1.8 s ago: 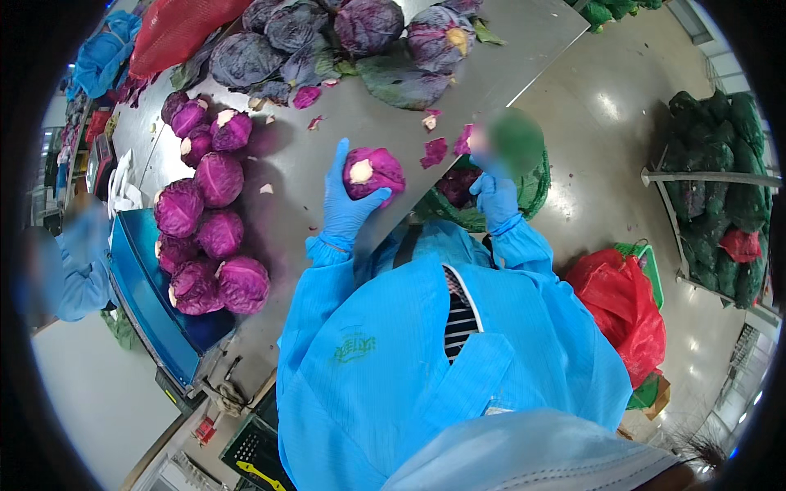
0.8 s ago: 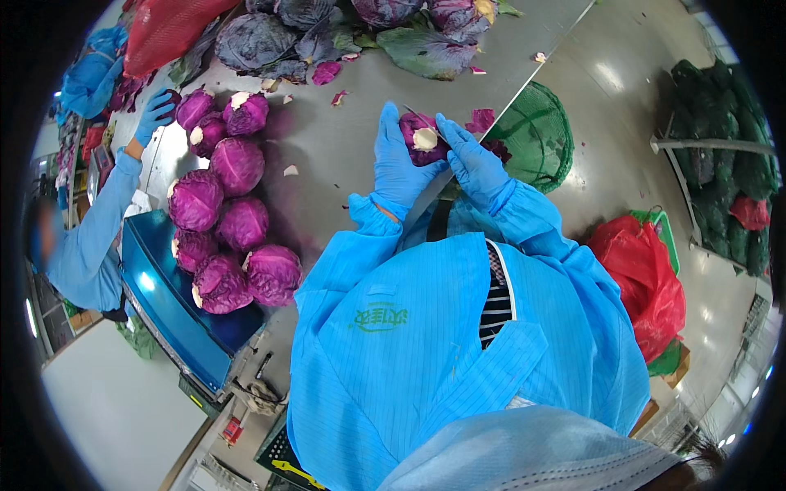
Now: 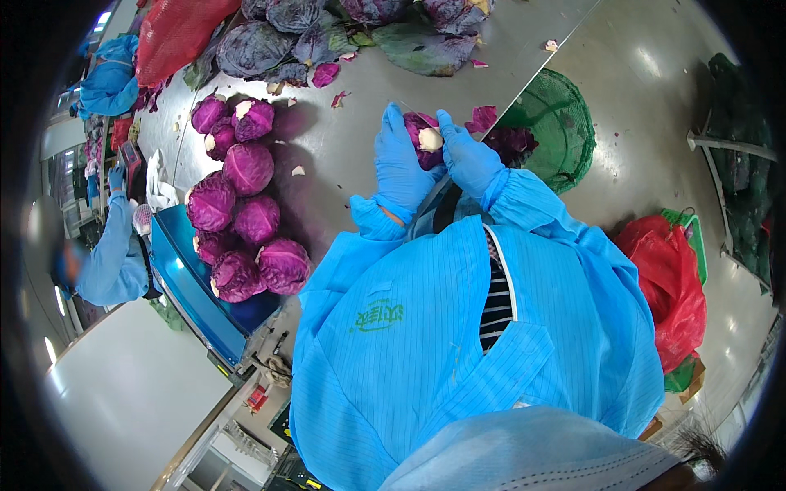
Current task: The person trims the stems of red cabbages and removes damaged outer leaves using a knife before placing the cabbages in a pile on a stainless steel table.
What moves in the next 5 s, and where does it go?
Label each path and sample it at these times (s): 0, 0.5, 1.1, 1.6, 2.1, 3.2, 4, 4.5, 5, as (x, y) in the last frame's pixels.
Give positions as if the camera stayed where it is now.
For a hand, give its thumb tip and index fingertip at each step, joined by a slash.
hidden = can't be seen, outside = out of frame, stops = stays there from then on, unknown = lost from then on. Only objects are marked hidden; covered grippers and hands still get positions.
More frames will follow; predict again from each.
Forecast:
red cabbage: (422, 139) (422, 138) (411, 152) (423, 144) (420, 146) (432, 137) (422, 131) (422, 135) (418, 149)
curved knife: (413, 115) (414, 112) (468, 98) (438, 113) (441, 108) hidden (549, 112) hidden hidden
left hand: (448, 163)/(394, 109) (446, 163)/(391, 112) (416, 149)/(388, 118) (437, 153)/(393, 111) (436, 160)/(402, 116) (446, 137)/(421, 114) (400, 123)/(407, 119) (410, 132)/(406, 123) (393, 147)/(404, 129)
right hand: (444, 149)/(439, 113) (444, 133)/(440, 114) (480, 128)/(484, 114) (444, 147)/(447, 119) (456, 133)/(447, 124) (460, 162)/(461, 137) (514, 135)/(518, 127) (450, 145)/(456, 114) (511, 114)/(518, 97)

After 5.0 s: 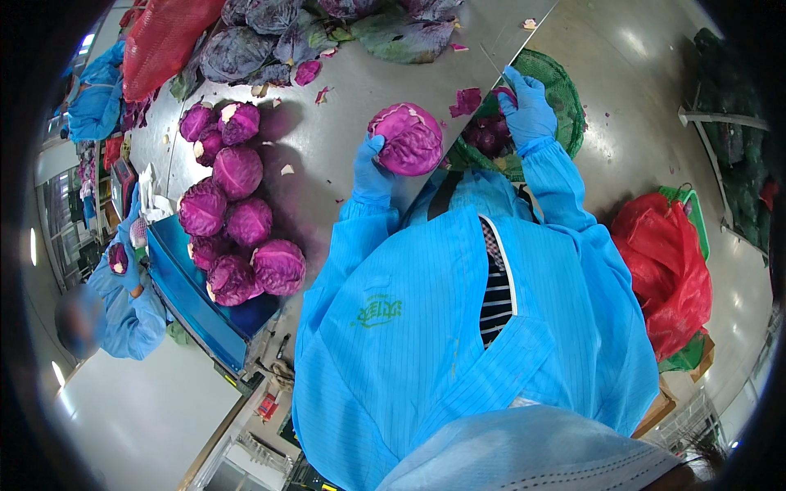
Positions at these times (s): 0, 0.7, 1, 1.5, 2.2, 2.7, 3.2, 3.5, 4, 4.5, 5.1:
red cabbage: (407, 139) (414, 139) (395, 140) (399, 136) (396, 145) (367, 142) (353, 146) stops
curved knife: hidden (440, 112) (450, 95) (457, 92) (424, 102) (445, 78) (418, 82) (412, 72) (405, 69) (369, 40) hidden
red cabbage: hidden hidden hidden hidden (146, 141) (146, 141) (146, 141) (179, 117) (207, 100) (304, 83) (290, 99)
left hand: (379, 136)/(390, 118) (421, 142)/(377, 115) (382, 139)/(376, 120) (362, 137)/(391, 116) (374, 149)/(389, 124) (345, 149)/(356, 124) (308, 124)/(275, 105) (230, 81)/(187, 78) (231, 94)/(197, 95) (332, 86)/(275, 68) (262, 297)/(253, 301)
right hand: (496, 95)/(502, 78) (444, 134)/(440, 120) (447, 123)/(435, 117) (457, 116)/(458, 100) (424, 134)/(432, 123) (457, 98)/(457, 94) (425, 103)/(425, 87) (419, 95)/(419, 84) (414, 89)/(413, 80) (387, 54)/(387, 44) (251, 152)/(265, 124)

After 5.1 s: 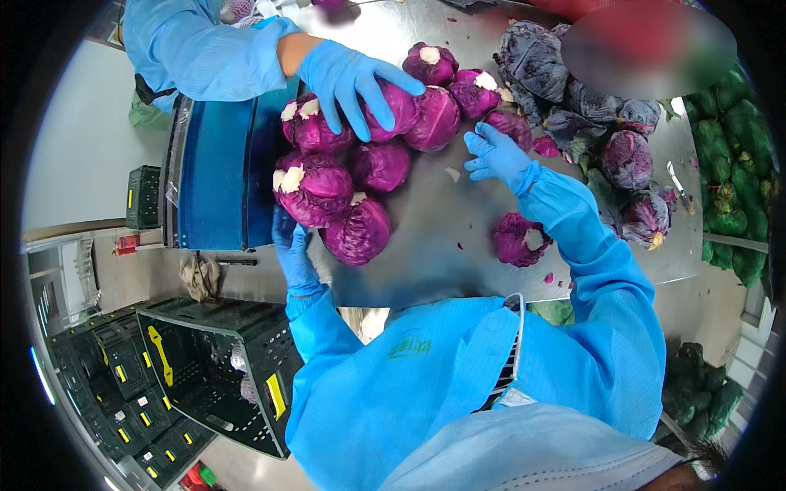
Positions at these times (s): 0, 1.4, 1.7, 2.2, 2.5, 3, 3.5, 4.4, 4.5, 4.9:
red cabbage: (356, 230) (356, 230) (356, 230) (356, 230) (363, 204) (345, 147) (328, 100) stops
red cabbage: (314, 189) (339, 95) (334, 48) stops
red cabbage: (379, 163) (379, 163) (379, 163) (379, 163) (379, 163) (439, 93) (430, 38) (410, 26) stops
red cabbage: (474, 93) (474, 93) (474, 93) (468, 63) (407, 34) (373, 16) stops
red cabbage: (431, 118) (384, 16) (363, 0) (363, 0) hidden hidden hidden hidden hidden hidden
red cabbage: (317, 126) (319, 59) (333, 31) hidden hidden hidden hidden hidden hidden hidden
red cabbage: (386, 108) (384, 87) (387, 60) stops
left hand: (300, 222)/(277, 207) (347, 113)/(309, 101) (327, 96)/(286, 81) (328, 185)/(301, 158) (375, 232)/(308, 188) (347, 156)/(315, 132) (327, 104)/(298, 90) (434, 205)/(446, 152) (482, 361)/(538, 325) (525, 314)/(553, 299)
right hand: (466, 132)/(479, 121) (383, 32)/(415, 16) (411, 23)/(414, 13) (466, 82)/(479, 49) (407, 33)/(415, 31) (457, 133)/(436, 68) (427, 25)/(453, 22) (555, 167)/(551, 165) (542, 205)/(549, 175) (505, 265)/(551, 218)

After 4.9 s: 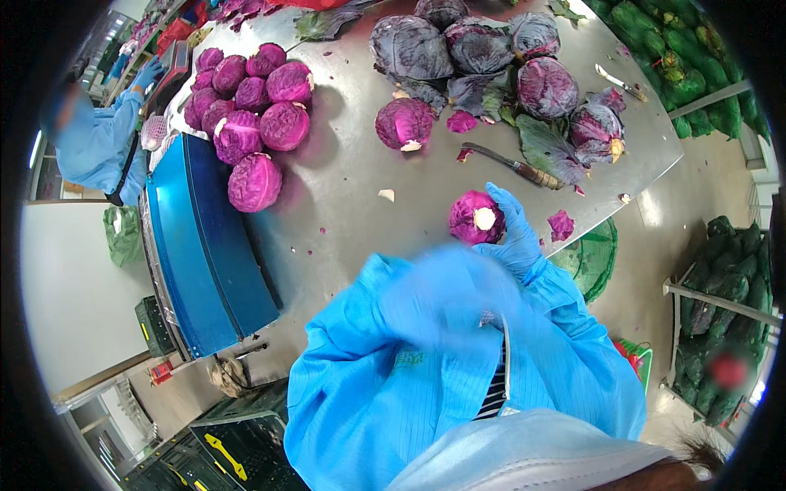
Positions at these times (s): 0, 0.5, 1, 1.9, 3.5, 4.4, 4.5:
red cabbage: (476, 218) (475, 220) (475, 220) (523, 217) (533, 219) (543, 224) (544, 224)
curved knife: (510, 164) (503, 157) (546, 211) (566, 194) (568, 227) hidden hidden
red cabbage: (404, 124) (396, 113) (423, 191) (419, 197) stops
left hand: (467, 307)/(495, 278) (405, 116)/(375, 98) (400, 166)/(412, 178) (524, 238)/(492, 197) (542, 235)/(522, 180) (549, 247)/(533, 190) (549, 248)/(536, 190)
right hand: (475, 252)/(494, 187) (517, 176)/(521, 151) (532, 213)/(533, 196) (538, 230)/(545, 204) (563, 251)/(568, 228) (543, 248)/(556, 211) (541, 245)/(555, 209)

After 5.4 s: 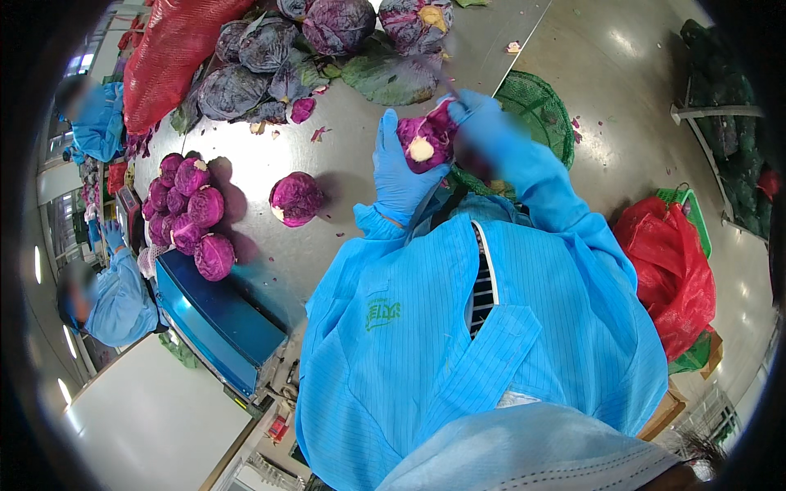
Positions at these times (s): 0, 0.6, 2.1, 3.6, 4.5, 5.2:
red cabbage: (425, 144) (416, 150) (402, 156) (417, 135) (417, 135) (428, 134)
curved knife: hidden (517, 94) (450, 121) (444, 101) hidden (428, 90)
purple cabbage leaf: (438, 117) (485, 124) hidden hidden hidden hidden
left hand: (447, 165)/(391, 114) (409, 150)/(393, 126) (379, 157)/(389, 132) (433, 161)/(387, 103) (433, 139)/(389, 111) (455, 150)/(400, 109)
right hand: (446, 111)/(444, 106) (505, 115)/(500, 111) (441, 139)/(437, 132) (445, 121)/(435, 99) (441, 158)/(431, 112) (444, 119)/(439, 99)

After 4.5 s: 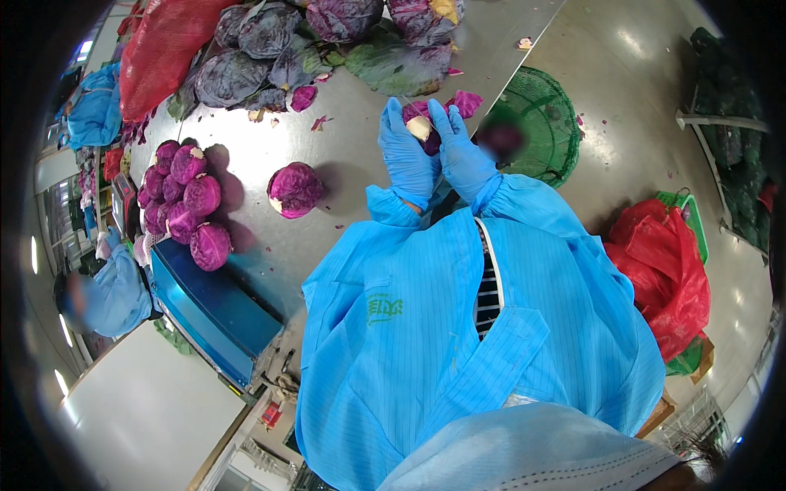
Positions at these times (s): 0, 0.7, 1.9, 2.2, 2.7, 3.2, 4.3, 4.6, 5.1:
red cabbage: (421, 128) (433, 128) (431, 134) (433, 137) (432, 147) (441, 182) (456, 162) (460, 156) (463, 150)
curved knife: hidden (434, 82) (443, 107) (443, 112) (485, 105) (523, 102) (499, 124) (491, 132) (486, 124)
left hand: (438, 132)/(393, 102) (460, 145)/(405, 101) (455, 148)/(407, 105) (453, 152)/(410, 110) (448, 161)/(412, 114) (430, 197)/(447, 132) (448, 179)/(454, 115) (457, 174)/(453, 108) (466, 171)/(451, 107)
right hand: (445, 152)/(437, 105) (449, 112)/(446, 92) (456, 141)/(455, 123) (460, 145)/(456, 123) (467, 145)/(461, 129) (522, 125)/(519, 111) (524, 132)/(526, 124) (485, 163)/(483, 145) (490, 156)/(482, 134)

